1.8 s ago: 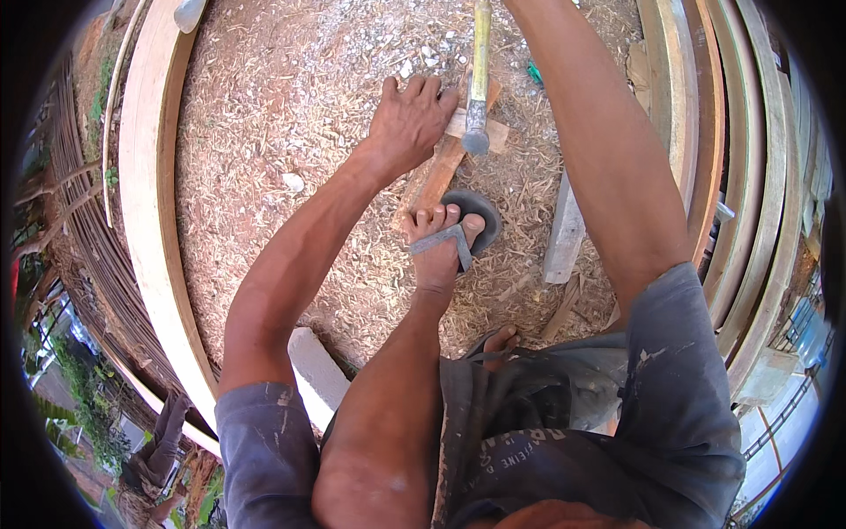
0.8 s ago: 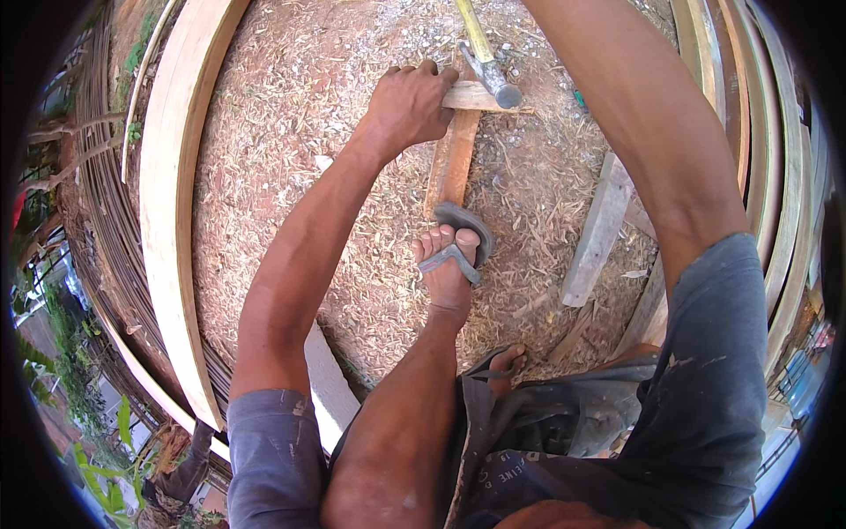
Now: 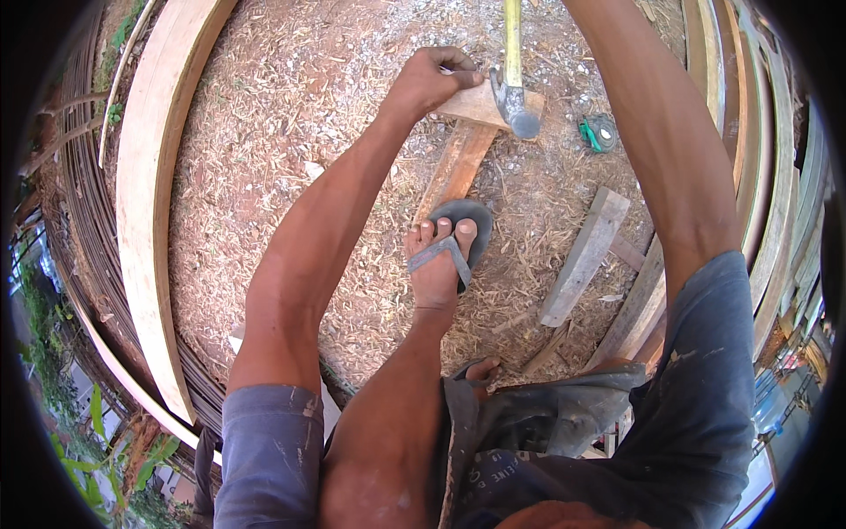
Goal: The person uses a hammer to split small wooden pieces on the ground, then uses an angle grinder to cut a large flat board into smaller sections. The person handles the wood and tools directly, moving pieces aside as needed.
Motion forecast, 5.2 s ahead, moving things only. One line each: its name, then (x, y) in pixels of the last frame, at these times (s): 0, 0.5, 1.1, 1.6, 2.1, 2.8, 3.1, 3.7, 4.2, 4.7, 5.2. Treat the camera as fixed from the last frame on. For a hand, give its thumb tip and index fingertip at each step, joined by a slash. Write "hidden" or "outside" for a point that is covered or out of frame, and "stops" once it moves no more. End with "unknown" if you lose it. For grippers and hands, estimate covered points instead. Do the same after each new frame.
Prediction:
claw hammer with yellow handle: (513, 50) (537, 77) (549, 64) hidden hidden (506, 74) (502, 72) (486, 99) (415, 96) (462, 99) (464, 116)
short pale wood block: (486, 106) (501, 101) (518, 112) (531, 109) (483, 156) (511, 127) (504, 120) (502, 123) (520, 121) stops
orange-brown split wood piece: (464, 153) (464, 153) (464, 153) (464, 153) (489, 170) (526, 196) (509, 182) (521, 173) stops
left hand: (483, 84)/(472, 71) (488, 74)/(448, 78) (441, 75)/(435, 90) (421, 52)/(425, 69) (434, 106)/(438, 125) (451, 101)/(449, 121) (444, 81)/(438, 100) (452, 50)/(434, 53) (509, 78)/(486, 76) (523, 82)/(502, 71) (510, 78)/(482, 80)

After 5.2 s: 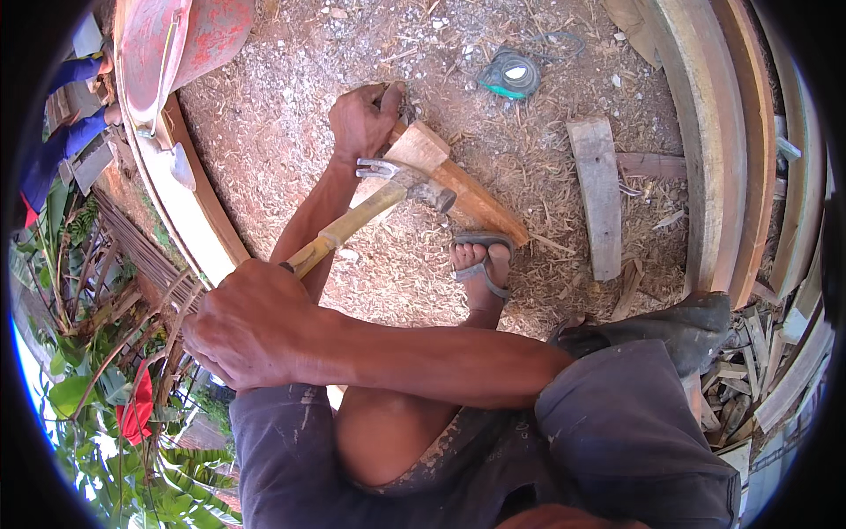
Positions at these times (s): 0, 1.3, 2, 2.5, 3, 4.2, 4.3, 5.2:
claw hammer with yellow handle: (344, 227) (338, 212) (303, 274) (248, 268) (325, 169) (320, 147) (325, 145) (334, 150)
left hand: (403, 87)/(391, 103) (409, 65)/(397, 78) (336, 118)/(343, 123) (419, 179)/(396, 159) (433, 193)/(407, 154) (388, 168)/(400, 173) (371, 163)/(391, 172) (346, 143)/(355, 133)
right hand: (218, 351)/(235, 341) (202, 290)/(237, 282) (236, 341)/(262, 310) (238, 310)/(255, 257) (197, 177)/(244, 154) (182, 157)/(226, 141) (188, 159)/(231, 144) (164, 148)/(197, 105)

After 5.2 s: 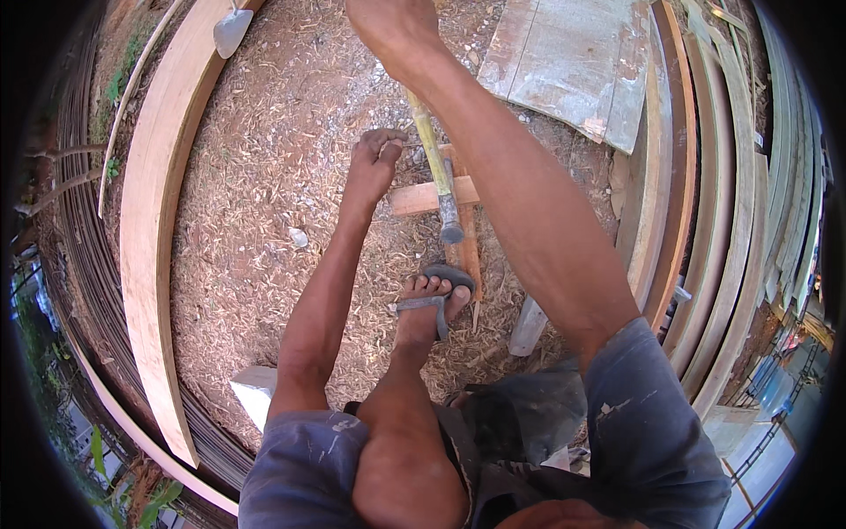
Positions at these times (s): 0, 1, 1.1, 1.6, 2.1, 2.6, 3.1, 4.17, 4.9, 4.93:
claw hammer with yellow handle: (426, 132) (369, 146) (379, 151) (385, 156) (436, 171) (382, 134) hidden (362, 195) (354, 223) (367, 240)
short pale wood block: (434, 196) (434, 196) (434, 196) (434, 196) (434, 196) (421, 206) (399, 218) stops
left hand: (403, 137)/(408, 137) (450, 138)/(455, 131) (450, 138)/(455, 131) (453, 144)/(454, 141) (415, 196)/(404, 177) (422, 216)/(414, 183) (467, 144)/(465, 121) unknown
right hand: outside (275, 55)/(288, 57) (277, 54)/(293, 50) (245, 52)/(288, 77) (261, 46)/(298, 73) (265, 37)/(309, 69) (242, 40)/(290, 74) (198, 143)/(252, 175) (204, 203)/(242, 228) (211, 223)/(251, 246)

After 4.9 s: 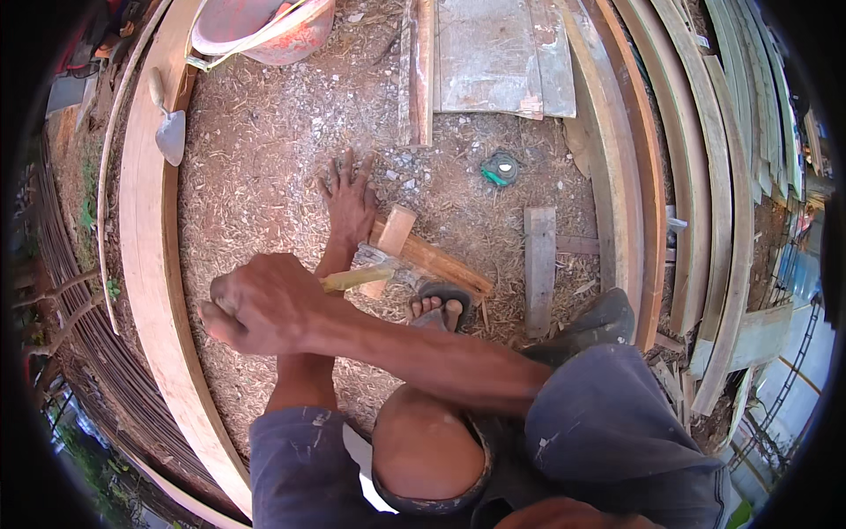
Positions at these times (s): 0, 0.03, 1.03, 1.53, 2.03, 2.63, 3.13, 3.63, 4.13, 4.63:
claw hammer with yellow handle: (340, 280) (355, 293) (563, 266) (550, 266) (535, 307) (570, 290) (598, 255) (581, 253) hidden hidden
short pale wood block: (389, 246) (389, 246) (389, 246) (421, 246) (479, 232) (460, 181) stops
orange-brown split wood piece: (432, 261) (432, 261) (446, 261) (420, 252) (421, 253) (377, 249) (543, 266) (561, 246) hidden hidden
long narrow wood batten: (419, 69) (419, 69) (419, 69) (419, 69) (419, 69) (419, 69) (419, 69) (419, 69) (410, 77) (399, 133)
left hand: (373, 183)/(369, 155) (370, 185)/(366, 157) (398, 226)/(380, 196) (442, 283)/(419, 227) (397, 266)/(416, 229) (381, 288)/(363, 268) (554, 308)/(533, 282) (491, 199)/(482, 186) (413, 141)/(372, 127) (411, 223)/(372, 196)
right hand: (213, 310)/(251, 317) (224, 326)/(263, 331) (643, 246)/(633, 261) (613, 238)/(609, 246) (538, 321)/(548, 313) (560, 285)/(566, 305) (588, 270)/(585, 280) (585, 273)/(593, 261) (521, 108)/(512, 114) (552, 93)/(545, 89)

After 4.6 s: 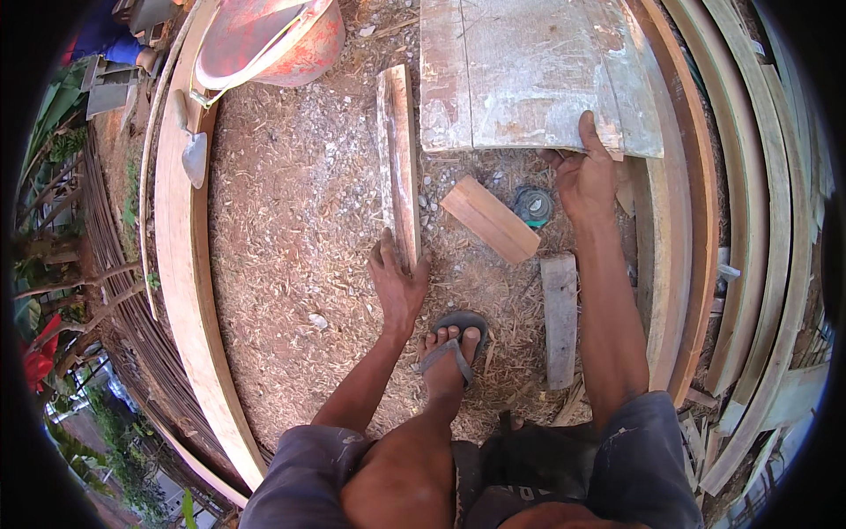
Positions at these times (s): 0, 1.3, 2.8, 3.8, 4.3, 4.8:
large weathered grey board: (531, 69) hidden hidden outside outside outside
left hand: (426, 259)/(385, 229) outside outside outside outside outside

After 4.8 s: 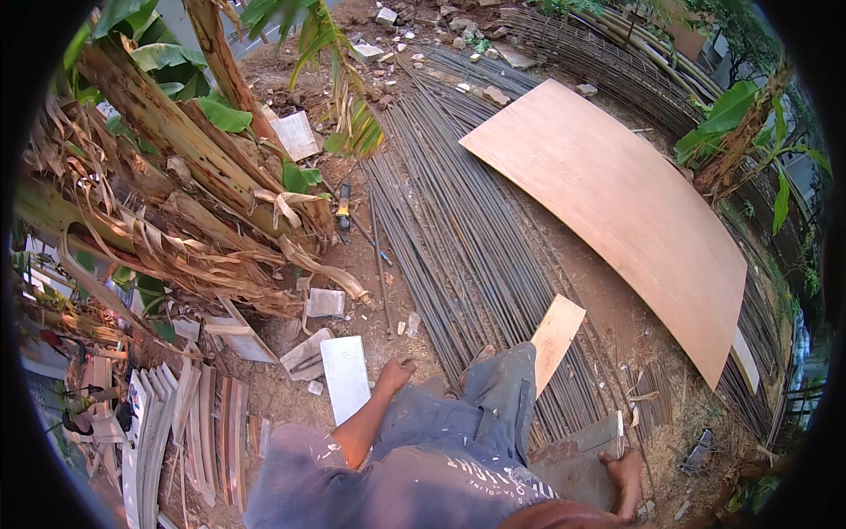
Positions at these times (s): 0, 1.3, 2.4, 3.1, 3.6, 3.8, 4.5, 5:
large weathered grey board: (579, 463) (559, 145) (376, 160) (394, 141) (372, 131) (370, 138) stops
left hand: (414, 366)/(410, 358) (467, 145)/(457, 129) (361, 113)/(357, 116) (375, 103)/(372, 111) (348, 96)/(343, 100) (339, 129)/(332, 137) (349, 215)/(357, 226) (350, 215)/(355, 224)
right hand: (601, 461)/(615, 458) (566, 51)/(551, 42) (472, 69)/(474, 72) (468, 65)/(472, 68) (424, 75)/(427, 75) (420, 76)/(424, 76) (427, 93)/(429, 92) (425, 98)/(428, 95)

